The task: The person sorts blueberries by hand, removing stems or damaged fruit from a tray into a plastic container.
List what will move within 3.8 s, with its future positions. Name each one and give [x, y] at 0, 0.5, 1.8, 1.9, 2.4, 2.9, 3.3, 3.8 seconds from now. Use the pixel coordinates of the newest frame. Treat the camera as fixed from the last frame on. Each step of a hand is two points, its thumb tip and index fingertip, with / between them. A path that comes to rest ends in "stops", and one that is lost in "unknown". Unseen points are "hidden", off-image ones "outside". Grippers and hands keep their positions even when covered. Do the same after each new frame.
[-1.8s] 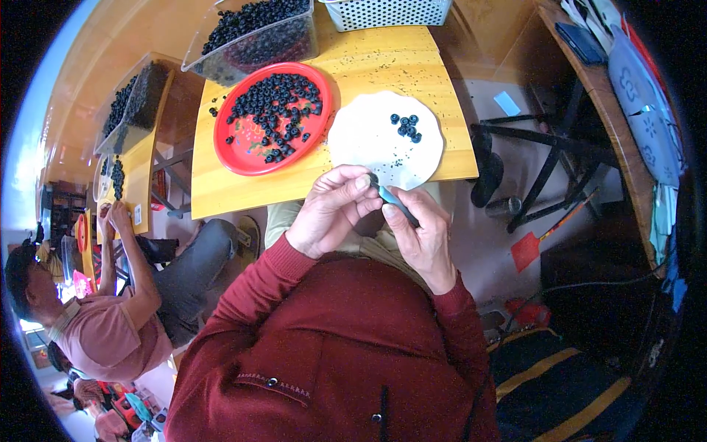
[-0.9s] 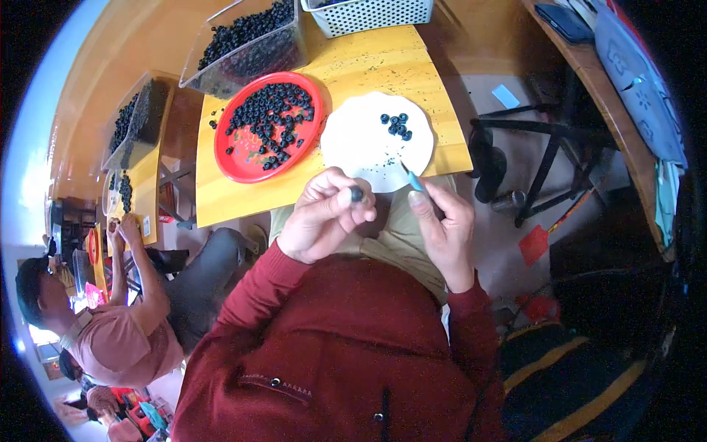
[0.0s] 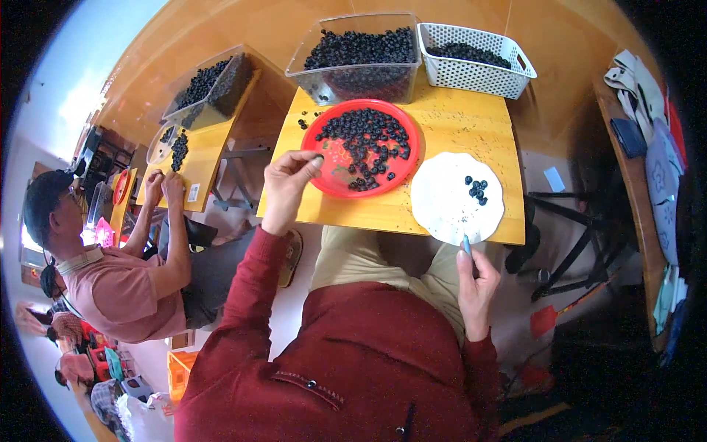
teal craft knife: [468, 249] [475, 265] [485, 291] [486, 293] [487, 298] [487, 296] [493, 287] [493, 263]
blueberry: hidden hidden hidden hidden hidden hidden [476, 210] [460, 214]
left hand: [317, 161]/[316, 154] [299, 138]/[295, 137] [434, 178]/[441, 165] [458, 198]/[469, 186] [473, 201]/[483, 195] [473, 210]/[477, 201] [470, 218]/[470, 211] [452, 214]/[456, 207]
right hand: [461, 254]/[462, 245] [467, 269]/[467, 262] [476, 290]/[481, 282] [476, 292]/[480, 285] [478, 298]/[481, 293] [478, 294]/[482, 288] [484, 286]/[484, 281] [481, 263]/[483, 256]

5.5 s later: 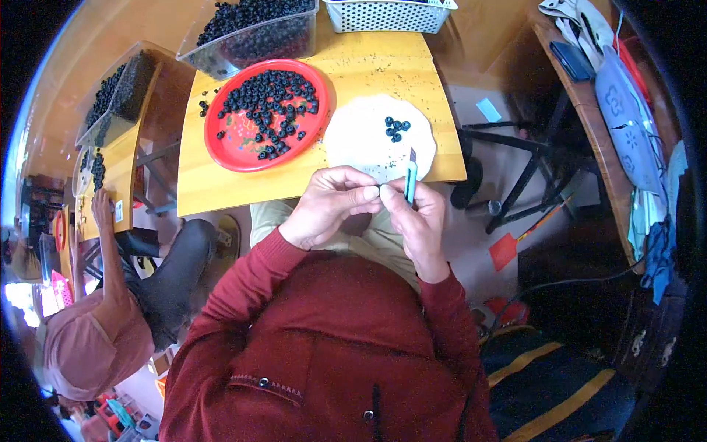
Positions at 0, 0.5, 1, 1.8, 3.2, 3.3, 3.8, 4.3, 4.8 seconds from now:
teal craft knife: [411, 181] [417, 188] [402, 207] [418, 202] [403, 194] [402, 194] [393, 203] stops
blueberry: [379, 189] [382, 189] [384, 187] [386, 199] [352, 214] [336, 208] [249, 166] hidden hidden
left hand: [368, 190]/[374, 183] [370, 189]/[376, 183] [370, 187]/[376, 180] [378, 198]/[379, 196] [347, 217]/[346, 213] [331, 214]/[330, 210] [245, 171]/[245, 168] [242, 132]/[239, 129] [277, 189]/[274, 181]
right hand: [390, 190]/[382, 191] [401, 195]/[396, 189] [399, 211]/[400, 196] [419, 210]/[415, 197] [388, 199]/[384, 197] [387, 200]/[383, 198] [379, 208]/[376, 204] [383, 211]/[379, 209] [381, 212]/[379, 209]

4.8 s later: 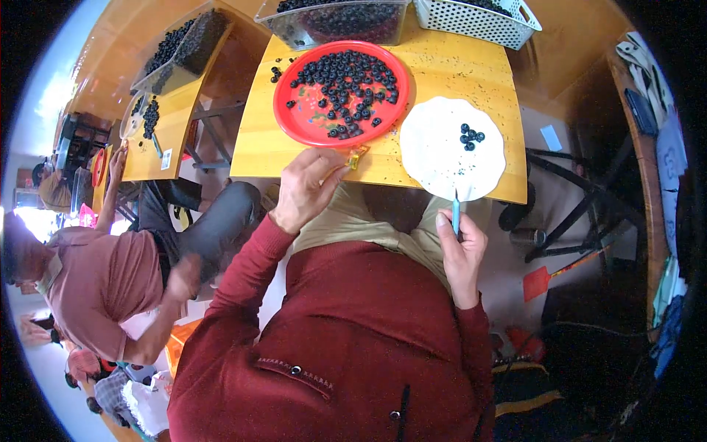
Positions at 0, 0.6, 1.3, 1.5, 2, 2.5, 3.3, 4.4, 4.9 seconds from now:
teal craft knife: [455, 215] [451, 218] [451, 222] [452, 222] [454, 221] [452, 220] [452, 222] [468, 239] [479, 232]
yellow wrapped candy: [356, 158] [362, 153] [363, 175] [364, 174] [361, 166] [279, 138] [258, 136] [267, 131] [267, 131]
left hand: [342, 170]/[341, 162] [361, 187]/[360, 162] [357, 186]/[357, 179] [361, 180]/[358, 171] [355, 169]/[353, 164] [277, 142]/[271, 138] [272, 126]/[268, 121] [475, 150]/[478, 134] [459, 171]/[461, 158]
right hand: [441, 217]/[439, 214] [437, 218]/[434, 216] [438, 223]/[435, 221] [438, 224]/[436, 224] [439, 223]/[436, 221] [437, 224]/[433, 219] [437, 225]/[434, 220] [456, 239]/[452, 237] [464, 231]/[460, 228]

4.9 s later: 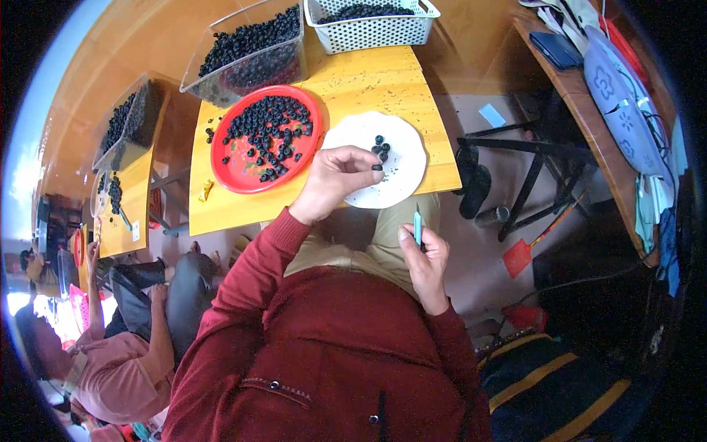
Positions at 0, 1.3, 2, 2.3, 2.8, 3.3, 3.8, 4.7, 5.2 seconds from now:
teal craft knife: [418, 228] [411, 201] [413, 199] [407, 203] [388, 225] [389, 228] [403, 222] [406, 232] [420, 237]
blueberry: [377, 167] [377, 208] [378, 210] [372, 208] [367, 207] [365, 214] [364, 215] hidden hidden
left hand: [377, 178]/[377, 165] [375, 218]/[374, 207] [373, 220]/[372, 209] [369, 217]/[368, 208] [363, 214]/[355, 204] [362, 222]/[339, 215] [361, 224]/[333, 217] [304, 150]/[300, 139] [369, 156]/[375, 145]
right hand: [402, 232]/[398, 229] [388, 203]/[385, 207] [391, 205]/[387, 201] [391, 211]/[387, 203] [386, 229]/[387, 212] [386, 233]/[387, 217] [400, 226]/[400, 211] [404, 240]/[403, 226] [417, 246]/[416, 233]

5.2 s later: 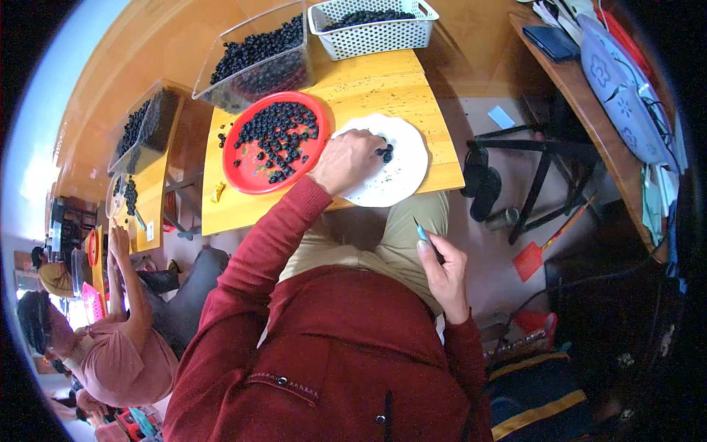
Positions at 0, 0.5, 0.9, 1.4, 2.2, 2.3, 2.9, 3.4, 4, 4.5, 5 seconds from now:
teal craft knife: [424, 235] [428, 232] [434, 224] [408, 216] [379, 220] [378, 221] [375, 218] [373, 215] stops
yellow wrapped candy: [218, 192] [218, 192] [218, 192] [218, 192] [222, 188] [223, 186] [159, 213] [146, 243] [143, 236] [134, 238] [122, 240]
blueberry: hidden [378, 162] [370, 169] [266, 197] hidden hidden hidden hidden hidden hidden [189, 214]
left hand: [375, 157]/[381, 146] [377, 170]/[380, 157] [368, 178]/[371, 166] [271, 201]/[265, 196] [229, 192]/[224, 191] [228, 193]/[223, 190] [166, 215]/[162, 216] [149, 241]/[146, 243] [149, 232]/[146, 236] [142, 233]/[141, 236] [193, 216]/[187, 212]
right hand: [421, 244]/[420, 232] [424, 238]/[422, 227] [430, 232]/[425, 223] [407, 229]/[402, 221] [379, 233]/[373, 230] [379, 232]/[372, 229] [376, 228]/[370, 228] [376, 226]/[369, 226] [365, 228]/[365, 228] [363, 226]/[363, 228] [371, 226]/[367, 225]

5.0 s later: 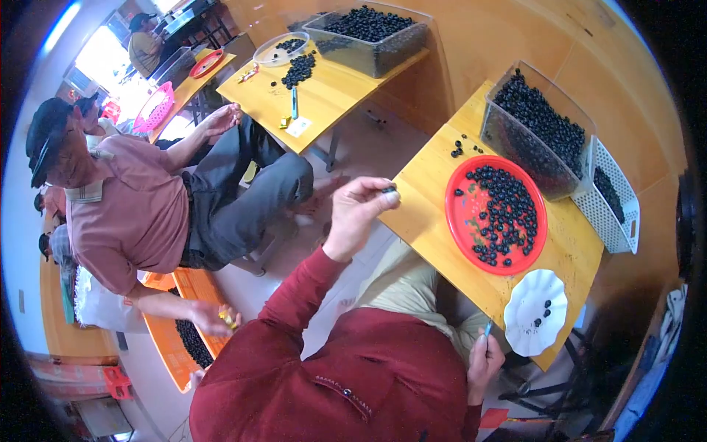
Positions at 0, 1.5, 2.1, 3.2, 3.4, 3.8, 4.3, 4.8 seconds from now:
teal craft knife: [488, 329] [521, 334] [518, 342] [512, 347] [528, 354] [516, 359] [521, 355] [513, 372]
blueberry: [390, 190] [503, 335] [505, 332] [506, 343] [512, 350] [511, 348] [501, 340] hidden
left hand: [392, 197]/[389, 185] [494, 333]/[501, 328] [499, 329]/[507, 324] [502, 339]/[507, 336] [506, 351]/[511, 347] [507, 344]/[512, 343] [498, 335]/[502, 330] [510, 270]/[516, 264]
right hand: [483, 339]/[479, 332] [513, 339]/[507, 331] [511, 346]/[510, 336] [513, 353]/[517, 340] [525, 359]/[527, 347] [512, 362]/[518, 347] [515, 358]/[510, 349] [504, 372]/[503, 365]

